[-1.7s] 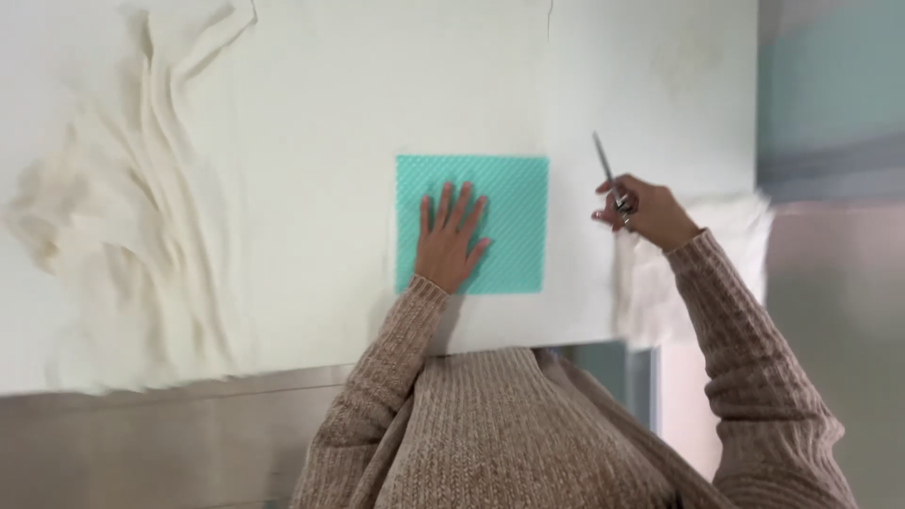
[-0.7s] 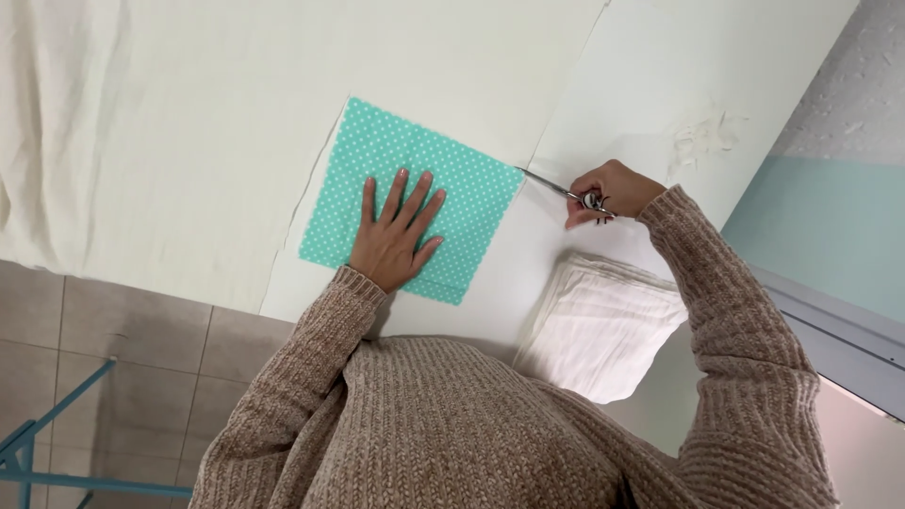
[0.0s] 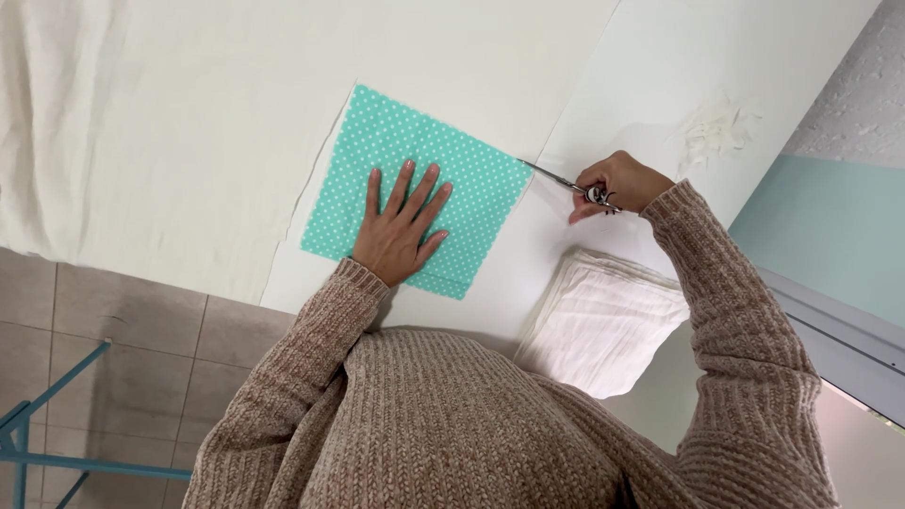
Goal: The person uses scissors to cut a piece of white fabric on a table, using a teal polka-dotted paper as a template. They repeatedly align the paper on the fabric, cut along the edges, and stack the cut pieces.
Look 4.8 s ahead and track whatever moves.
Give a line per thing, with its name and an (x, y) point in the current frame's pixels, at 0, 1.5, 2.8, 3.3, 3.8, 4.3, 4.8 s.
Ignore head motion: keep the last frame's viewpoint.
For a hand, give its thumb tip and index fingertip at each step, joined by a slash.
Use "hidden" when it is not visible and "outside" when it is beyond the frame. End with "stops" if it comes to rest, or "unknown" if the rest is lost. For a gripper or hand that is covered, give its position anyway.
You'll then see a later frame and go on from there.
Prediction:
metal scissors: (573, 187) (554, 180) (533, 166) (529, 161) (513, 157) (500, 153) (486, 149)
right hand: (576, 223)/(580, 206) (555, 217)/(561, 197) (537, 204)/(540, 187) (531, 200)/(536, 187) (516, 200)/(523, 185) (504, 199)/(513, 184) (494, 194)/(500, 181)

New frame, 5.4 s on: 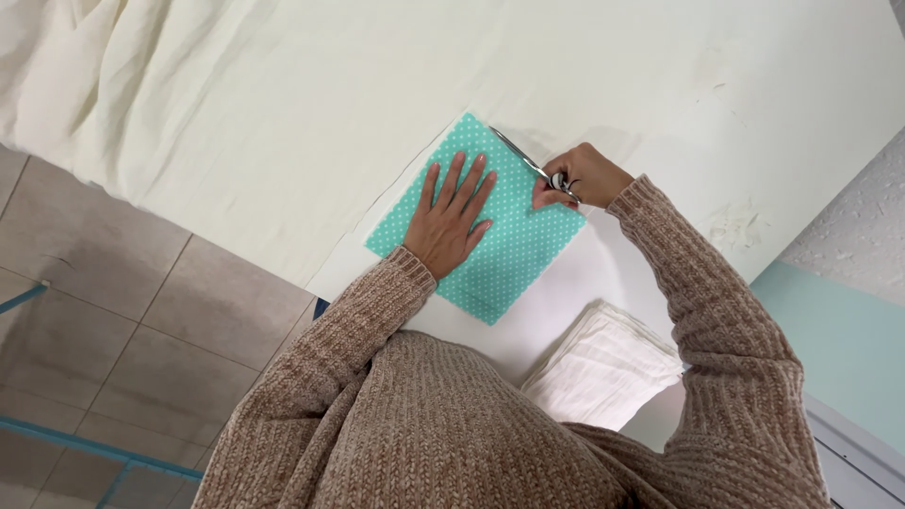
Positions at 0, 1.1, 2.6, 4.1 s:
metal scissors: (539, 170) (523, 149) (594, 333) (437, 366)
teal polka-dot template: (478, 219) (478, 219) (460, 239) (480, 216)
left hand: (491, 216)/(497, 171) (494, 216)/(499, 172) (470, 235)/(479, 192) (427, 351)/(441, 346)
right hand: (537, 212)/(541, 199) (523, 189)/(531, 178) (564, 337)/(575, 327) (411, 387)/(424, 371)

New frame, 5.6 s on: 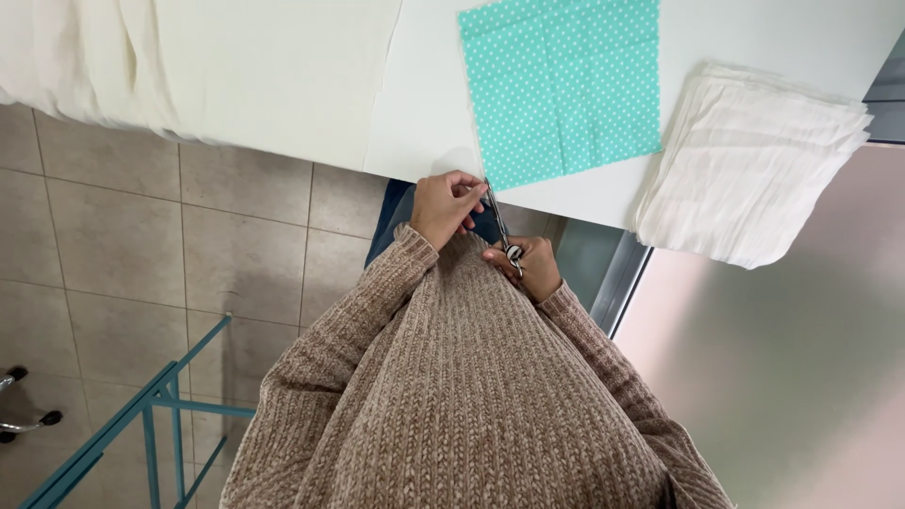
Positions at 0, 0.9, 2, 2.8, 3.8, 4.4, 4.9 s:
metal scissors: (505, 236) (525, 261) (505, 222) (506, 198) (509, 172) (510, 161) (508, 162)
thin white fabric strip: (478, 173) (478, 168) (483, 165) (489, 169) (493, 165) (486, 144) (487, 120)
left hand: (480, 190)/(481, 192) (482, 185)/(475, 188) (487, 193)/(482, 193) (489, 197)/(482, 194) (487, 202)/(482, 197) (489, 204)/(484, 200) (489, 134)/(481, 119)
right hand: (484, 252)/(492, 258) (507, 276)/(507, 283) (483, 239)/(493, 252) (490, 214)/(501, 231) (494, 190)/(505, 208) (493, 178)/(504, 195) (492, 181)/(504, 201)

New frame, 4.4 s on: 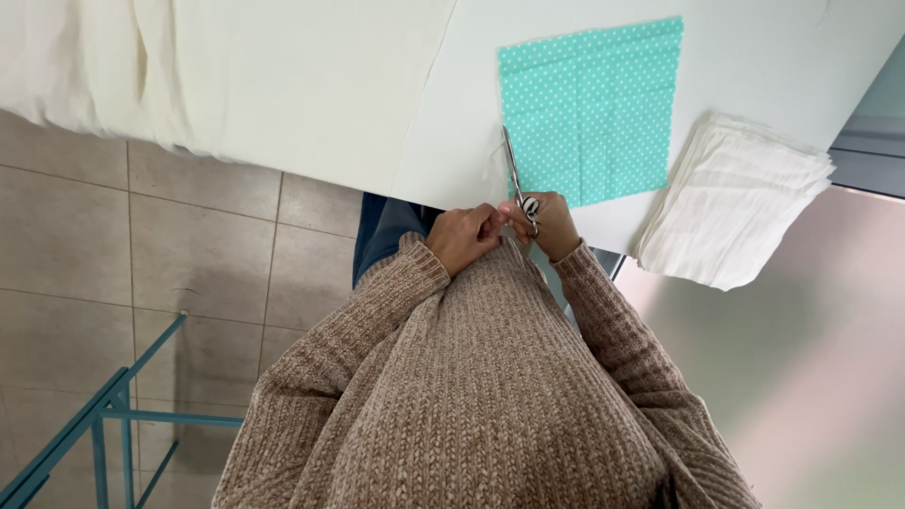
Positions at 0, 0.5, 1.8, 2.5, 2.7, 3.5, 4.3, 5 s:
metal scissors: (519, 189) (519, 191) (523, 184) (527, 169) (528, 169) (524, 174) (528, 156) (531, 150)
thin white fabric strip: (495, 170) (499, 148) (506, 130) (510, 136) (510, 140) (509, 118) (512, 124) (513, 128)
left hand: (494, 229)/(490, 225) (500, 161)/(492, 146) (503, 144)/(497, 142) (506, 156)/(500, 154) (505, 157)/(500, 154) (512, 133)/(509, 137) (515, 146)/(511, 147) (515, 153)/(511, 154)
right hand: (502, 205)/(512, 222) (502, 209)/(512, 228) (505, 197)/(514, 219) (507, 184)/(518, 208) (508, 187)/(519, 208) (504, 197)/(512, 209) (509, 182)/(521, 200) (511, 171)/(526, 192)

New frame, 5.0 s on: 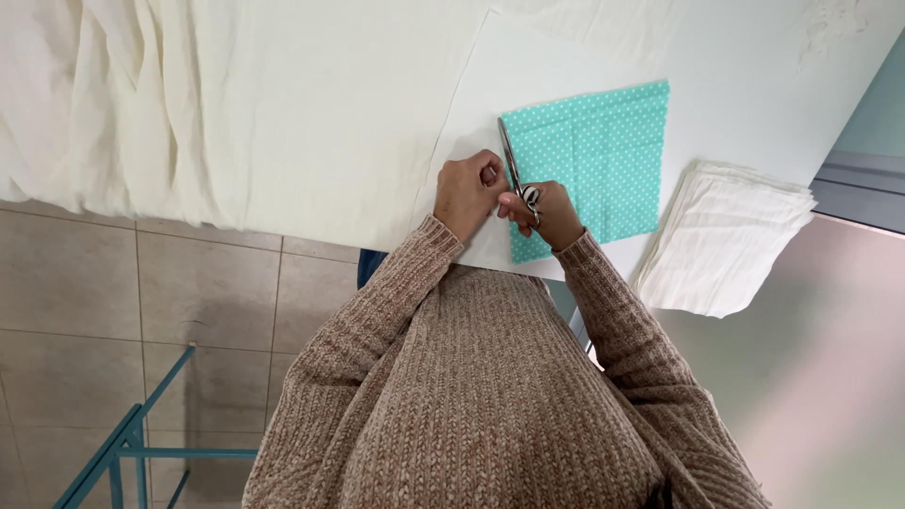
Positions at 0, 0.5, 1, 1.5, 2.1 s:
metal scissors: (516, 178) (566, 179) (671, 266) (717, 254) (741, 100)
thin white fabric strip: (499, 158) (496, 192) (503, 163) (822, 38) hidden
left hand: (502, 182)/(498, 182) (486, 208)/(482, 202) (504, 155)/(501, 155) (816, 28)/(837, 20) (526, 109)/(521, 61)
right hand: (499, 198)/(514, 218) (543, 201)/(547, 212) (650, 273)/(632, 276) (687, 268)/(718, 245) (746, 131)/(756, 94)

